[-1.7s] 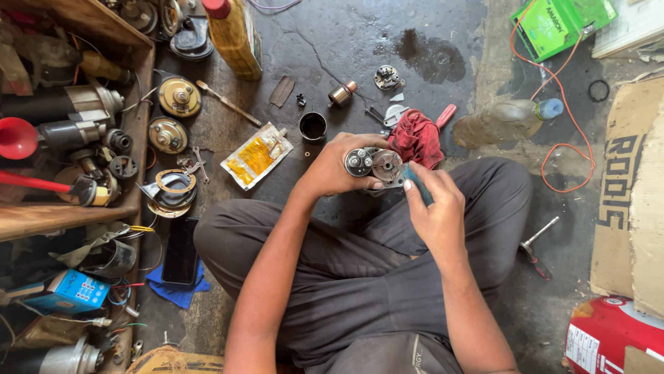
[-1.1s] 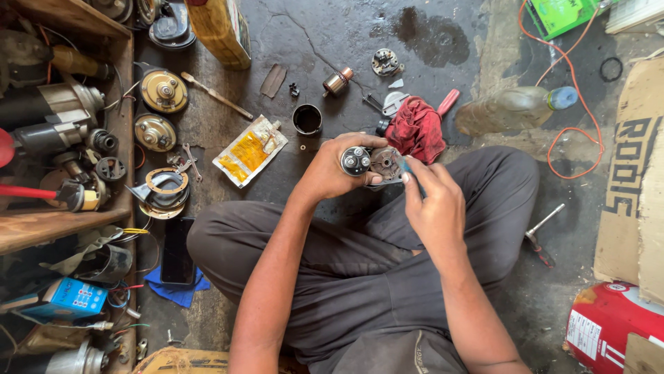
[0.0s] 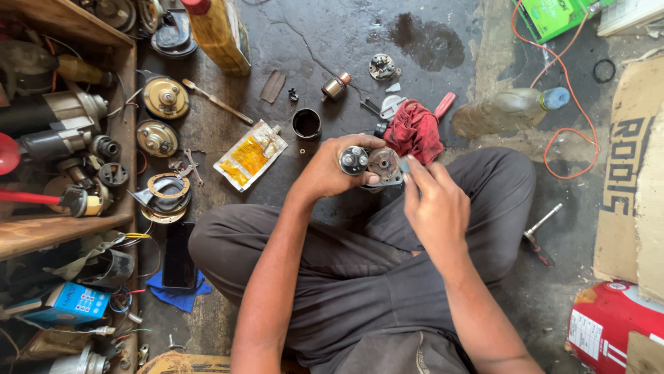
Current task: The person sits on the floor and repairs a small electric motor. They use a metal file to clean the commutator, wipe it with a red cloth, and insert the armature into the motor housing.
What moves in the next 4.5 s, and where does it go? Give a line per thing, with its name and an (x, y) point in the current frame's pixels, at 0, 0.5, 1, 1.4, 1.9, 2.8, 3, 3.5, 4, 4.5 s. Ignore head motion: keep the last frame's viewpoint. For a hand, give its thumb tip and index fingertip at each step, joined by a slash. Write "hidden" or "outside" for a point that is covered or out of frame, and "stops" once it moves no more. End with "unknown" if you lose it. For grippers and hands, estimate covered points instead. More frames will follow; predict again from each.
flat blue metal file blade: (408, 172) (408, 169) (408, 168) (408, 164) (406, 158) (405, 159) (407, 166) (406, 159) (405, 168) (404, 165)
left hand: (377, 184)/(383, 145) (376, 182)/(383, 144) (375, 180)/(384, 142) (381, 177)/(382, 129) (392, 177)/(375, 140) (395, 174)/(374, 138) stops

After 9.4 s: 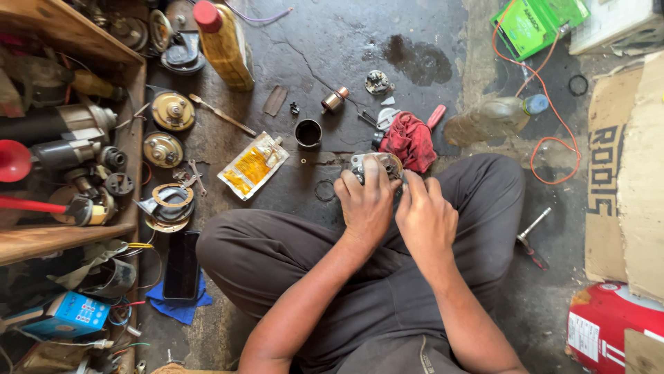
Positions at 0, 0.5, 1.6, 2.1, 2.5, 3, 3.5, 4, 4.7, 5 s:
starter motor with solenoid: (377, 168) (376, 166) (375, 165) (374, 164) (373, 163) (374, 166) (377, 169) (375, 172) (368, 197) (370, 200)
flat blue metal file blade: (405, 181) (405, 175) (404, 171) (403, 169) (404, 172) (416, 183) (415, 180) (411, 185) (417, 210) (412, 204)
left hand: (394, 177)/(369, 156) (395, 178)/(368, 155) (395, 177)/(369, 154) (394, 175)/(370, 153) (392, 179)/(371, 152) (393, 183)/(371, 155) (396, 186)/(372, 159) (394, 188)/(370, 161) (393, 215)/(368, 190) (401, 217)/(373, 195)
right hand: (405, 188)/(407, 172) (406, 182)/(405, 168) (408, 176)/(404, 158) (405, 171)/(401, 155) (405, 172)/(400, 156) (412, 179)/(409, 165) (410, 181)/(413, 164) (409, 186)/(411, 171) (411, 212)/(412, 194) (412, 211)/(412, 192)

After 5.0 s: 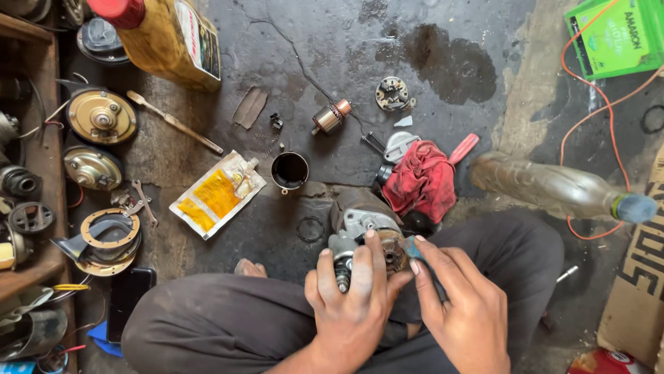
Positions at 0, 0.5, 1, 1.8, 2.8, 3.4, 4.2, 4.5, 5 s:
starter motor with solenoid: (367, 241) (385, 223) (384, 176) (389, 185) (390, 183) (393, 186) (398, 187) stops
flat blue metal file blade: (420, 256) (450, 254) (432, 211) (419, 222) (420, 219) (425, 220) (418, 211) (424, 214) (427, 210)
left hand: (404, 266)/(371, 239) (393, 247)/(406, 213) (407, 211)/(373, 129) (402, 220)/(384, 145) (398, 221)/(382, 142) (399, 226)/(388, 144) (402, 226)/(394, 146) (404, 228)/(398, 148) (404, 223)/(398, 144)
right hand: (420, 265)/(423, 242) (440, 256)/(444, 234) (419, 211)/(426, 192) (414, 223)/(418, 209) (414, 222)/(416, 202) (414, 221)/(417, 202) (412, 215)/(417, 199) (416, 218)/(421, 203) (419, 213)/(420, 195)

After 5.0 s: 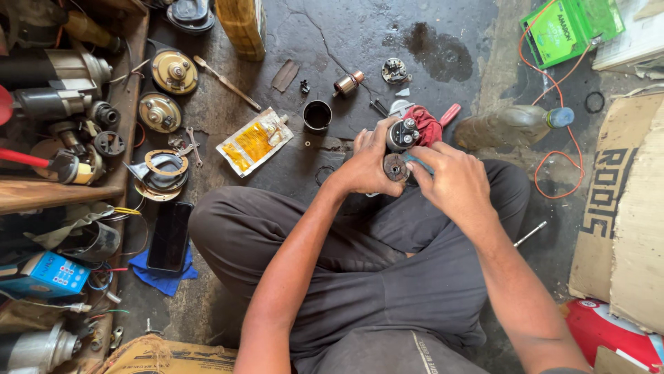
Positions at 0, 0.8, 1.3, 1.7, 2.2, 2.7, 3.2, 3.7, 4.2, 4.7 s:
flat blue metal file blade: (419, 164) (420, 177) (419, 181) (418, 182) (417, 183) (417, 175) (426, 171) (424, 171) (413, 161) (422, 162)
right hand: (413, 167)/(414, 152) (417, 177)/(421, 164) (416, 183)/(421, 172) (416, 184)/(421, 172) (415, 183)/(421, 174) (416, 178)/(421, 168) (418, 173)/(419, 159) (418, 173)/(418, 157) (410, 164)/(412, 148) (412, 165)/(415, 152)

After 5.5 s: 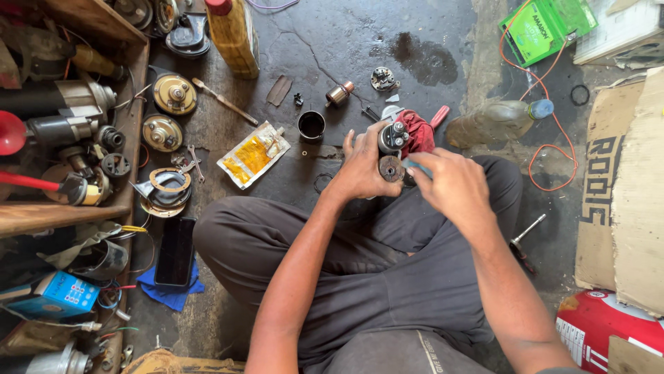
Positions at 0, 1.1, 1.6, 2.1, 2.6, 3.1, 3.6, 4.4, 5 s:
starter motor with solenoid: (392, 154) (375, 178) (378, 188) (377, 163) (378, 160) (380, 165) stops
flat blue metal file blade: (418, 167) (415, 194) (420, 190) (406, 189) (401, 183) (393, 186) (395, 189) (384, 186) (382, 184)
left hand: (398, 186)/(385, 122) (371, 209)/(376, 138) (393, 208)/(358, 171) (380, 183)/(385, 145) (378, 179)/(387, 143) (381, 183)/(389, 148) stops
right hand: (408, 171)/(410, 159) (416, 206)/(416, 186) (423, 202)/(425, 182) (406, 199)/(409, 183) (402, 192)/(403, 179) (398, 196)/(397, 182) (397, 198)/(396, 182) (389, 195)/(390, 181) (387, 194)/(389, 181)

